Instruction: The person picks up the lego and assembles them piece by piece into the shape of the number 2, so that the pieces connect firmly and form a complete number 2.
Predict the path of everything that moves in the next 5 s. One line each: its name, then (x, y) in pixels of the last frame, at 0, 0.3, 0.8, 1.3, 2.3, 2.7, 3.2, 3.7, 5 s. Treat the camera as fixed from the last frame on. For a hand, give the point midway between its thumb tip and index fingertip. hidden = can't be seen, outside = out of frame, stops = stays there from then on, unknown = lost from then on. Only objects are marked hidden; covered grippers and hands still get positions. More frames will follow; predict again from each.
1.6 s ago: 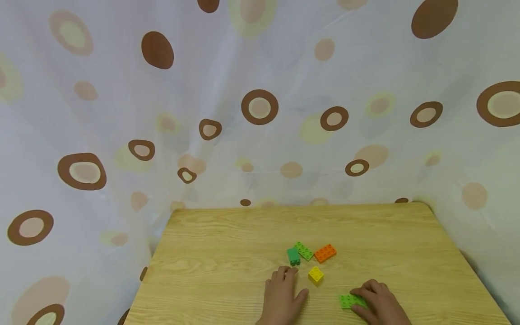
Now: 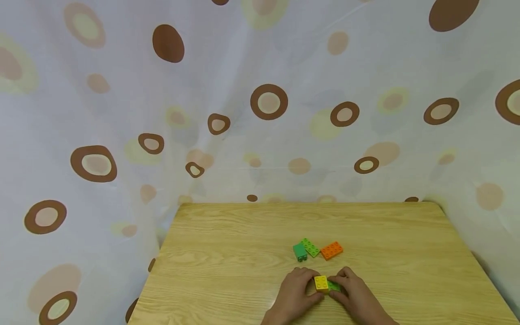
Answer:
right hand: (331, 282) (331, 282) (331, 282) (331, 282) (331, 283) (331, 283) (332, 283) (331, 283) (334, 263)

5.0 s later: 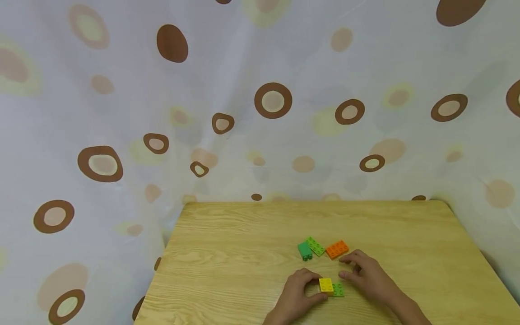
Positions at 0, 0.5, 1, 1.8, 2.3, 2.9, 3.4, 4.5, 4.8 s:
orange rectangular lego brick: (337, 249) (337, 249) (342, 260) (332, 282) (334, 284) (334, 286) (334, 287) (332, 285) (330, 284)
right hand: (340, 262) (341, 242) (343, 257) (333, 278) (334, 281) (334, 285) (336, 286) (332, 284) (327, 275)

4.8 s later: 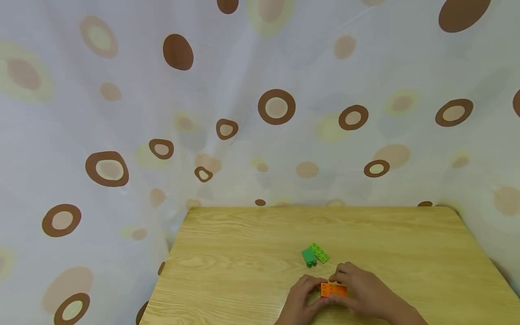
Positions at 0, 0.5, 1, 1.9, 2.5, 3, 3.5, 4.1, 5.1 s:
dark green square lego brick: (310, 257) (310, 257) (319, 257) (344, 286) stops
right hand: (331, 282) (315, 251) (320, 253) (346, 271) (343, 271) (340, 271) (341, 271) (340, 276) (342, 270)

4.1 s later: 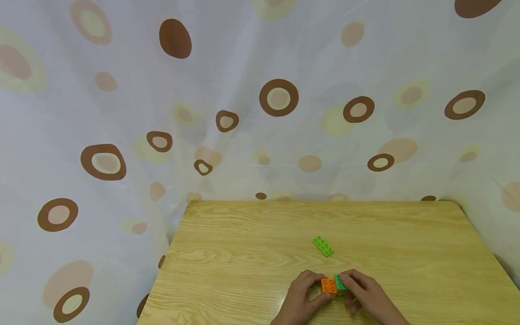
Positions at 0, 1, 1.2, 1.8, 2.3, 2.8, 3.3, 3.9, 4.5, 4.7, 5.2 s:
light green lego plate: (323, 246) (323, 246) (323, 246) (323, 246) (323, 246) (323, 246) (322, 245) (335, 241) (333, 275) (333, 275) (336, 278)
right hand: (342, 272) (344, 266) (344, 267) (342, 267) (342, 268) (341, 257) (326, 244) (340, 243) (341, 271) stops

